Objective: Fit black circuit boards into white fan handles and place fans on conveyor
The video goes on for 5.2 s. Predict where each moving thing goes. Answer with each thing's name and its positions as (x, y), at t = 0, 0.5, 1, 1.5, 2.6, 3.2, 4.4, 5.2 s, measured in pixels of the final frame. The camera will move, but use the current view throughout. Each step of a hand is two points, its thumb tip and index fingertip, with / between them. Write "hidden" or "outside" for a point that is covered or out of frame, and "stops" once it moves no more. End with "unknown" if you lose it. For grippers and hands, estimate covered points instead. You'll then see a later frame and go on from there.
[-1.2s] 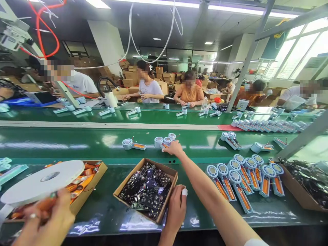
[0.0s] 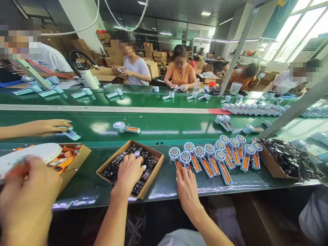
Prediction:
white fan with orange battery: (177, 159) (177, 170) (177, 168) (178, 169) (173, 170) (170, 173) (169, 173) (171, 170)
black circuit board: hidden hidden (153, 163) (161, 182) (169, 177) (165, 177) (162, 185) (166, 181)
left hand: (141, 165)/(141, 164) (148, 170)/(150, 172) (150, 165)/(150, 168) (155, 180)/(162, 175) (174, 174)/(176, 171) (166, 177)/(170, 179) (169, 180)/(171, 181) (168, 180)/(170, 189)
right hand: (181, 180)/(174, 172) (194, 190)/(186, 182) (183, 173)/(182, 178) (187, 169)/(182, 169) (182, 174)/(180, 175) (177, 180)/(173, 182) (177, 179)/(168, 177) (174, 177)/(173, 182)

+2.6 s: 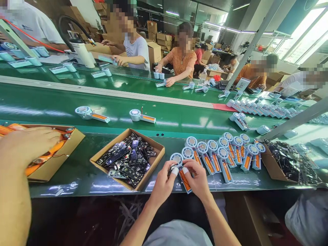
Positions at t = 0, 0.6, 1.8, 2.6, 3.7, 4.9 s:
black circuit board: (170, 172) (166, 171) (162, 178) (167, 175) (168, 172) (167, 176)
left hand: (175, 169)/(178, 166) (167, 171)/(171, 173) (170, 175)/(171, 175) (168, 174)/(170, 183) (167, 175)/(171, 181) (169, 176)/(169, 172)
right hand: (184, 169)/(182, 170) (178, 175)/(173, 176) (178, 174)/(169, 170) (175, 172)/(173, 177) (180, 174)/(171, 173) (176, 174)/(171, 175)

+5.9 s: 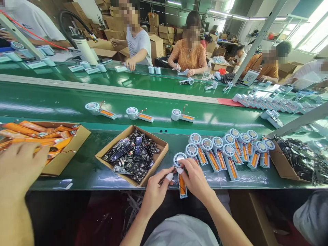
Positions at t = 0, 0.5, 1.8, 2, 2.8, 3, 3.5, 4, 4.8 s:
white fan with orange battery: (181, 169) (181, 169) (180, 171) (179, 168) (179, 171) (180, 173) (178, 173) (174, 166) (184, 169)
black circuit board: (167, 177) (167, 176) (165, 185) (168, 183) (181, 191) (191, 192) (193, 188) (196, 174) (188, 178)
left hand: (172, 174)/(177, 169) (168, 175)/(171, 165) (171, 180)/(174, 175) (170, 182)/(175, 175) (171, 180)/(177, 173) (177, 175)/(177, 173) (180, 175)/(179, 168) (177, 171)/(172, 165) (185, 176)/(181, 167)
right hand: (183, 168)/(176, 166) (188, 180)/(176, 178) (180, 175)/(174, 177) (179, 175)/(174, 177) (180, 173)/(176, 171) (184, 174)/(182, 172) (191, 169)/(190, 167) (190, 173)/(190, 166) (188, 176)/(190, 190)

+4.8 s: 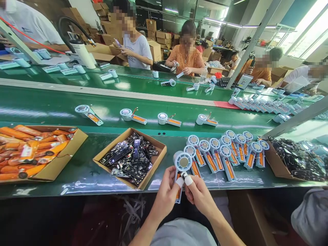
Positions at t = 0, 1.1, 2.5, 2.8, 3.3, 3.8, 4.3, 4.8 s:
white fan with orange battery: (181, 171) (175, 160) stops
white fan with orange battery: (192, 158) (192, 158) (192, 157) (196, 162) (196, 164) (195, 164) (195, 166) (193, 166)
black circuit board: (186, 178) (176, 168) (167, 168) stops
black circuit board: hidden hidden (193, 183) (166, 180) (189, 172) (182, 173) (181, 176) (182, 177)
left hand: (183, 178)/(179, 168) (173, 171)/(176, 169) (197, 185)/(194, 179) (175, 185)/(171, 178) (194, 171)/(195, 169) (191, 172)/(190, 177) (182, 176)/(184, 181) (178, 181)/(182, 182)
right hand: (185, 177)/(188, 192) (179, 182)/(177, 163) (194, 166)/(191, 168) (198, 168)/(196, 169) (200, 169)/(195, 165) (196, 175)/(186, 170) (192, 173)/(187, 174) (190, 175)/(187, 179)

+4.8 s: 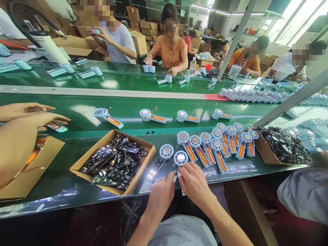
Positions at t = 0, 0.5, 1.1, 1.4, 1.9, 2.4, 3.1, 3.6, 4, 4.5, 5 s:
black circuit board: (174, 175) (174, 174) (168, 177) (170, 176) (170, 175) (169, 180) (171, 181) (167, 180) (167, 178) (168, 178) (167, 182)
left hand: (169, 179)/(174, 180) (171, 177)/(175, 183) (171, 176)/(173, 173) (168, 179)/(174, 175) (173, 174)/(176, 178) (171, 180)/(174, 172) (171, 180)/(176, 172) (171, 178)/(176, 173) (168, 179)/(171, 167) (164, 185)/(177, 175) (169, 181)/(175, 173)
right hand: (182, 172)/(178, 176) (182, 171)/(175, 173) (188, 171)/(184, 172) (178, 170)/(173, 171) (179, 175)/(172, 175) (180, 170)/(176, 174) (180, 171)/(178, 177) (181, 171)/(175, 172) (190, 179)/(180, 180) (183, 170)/(180, 171) (181, 173)/(175, 174)

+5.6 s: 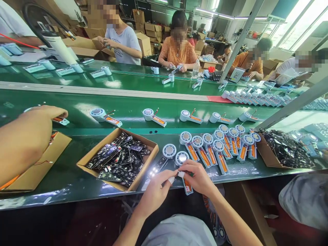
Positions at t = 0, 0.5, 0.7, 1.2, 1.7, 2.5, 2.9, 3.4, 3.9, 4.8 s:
white fan with orange battery: (183, 167) (185, 168) (183, 171) (181, 166) (180, 165) (179, 166) (179, 160) (179, 160) (181, 157) (179, 153)
black circuit board: (159, 167) (159, 167) (159, 167) (159, 167) (159, 167) (159, 167) (159, 167) (159, 167) (165, 169) (170, 165)
black circuit board: (172, 178) (196, 186) (196, 190) (195, 188) (185, 188) (187, 182) (186, 178) (181, 167) (182, 165) (180, 159)
left hand: (172, 177)/(180, 173) (183, 176)/(182, 171) (190, 177)/(190, 175) (184, 175)/(181, 166) (179, 170)/(179, 165) (179, 170)/(181, 170) (179, 171)/(178, 161) (178, 167)/(180, 162) (160, 173)/(167, 166) (168, 174)/(172, 161)
right hand: (180, 171)/(176, 173) (185, 172)/(187, 175) (186, 179)/(187, 180) (190, 173)/(188, 170) (183, 192)/(187, 195) (186, 181)/(185, 177) (188, 180)/(184, 164) (185, 184)/(183, 162) (183, 176)/(182, 159) (179, 173)/(179, 157)

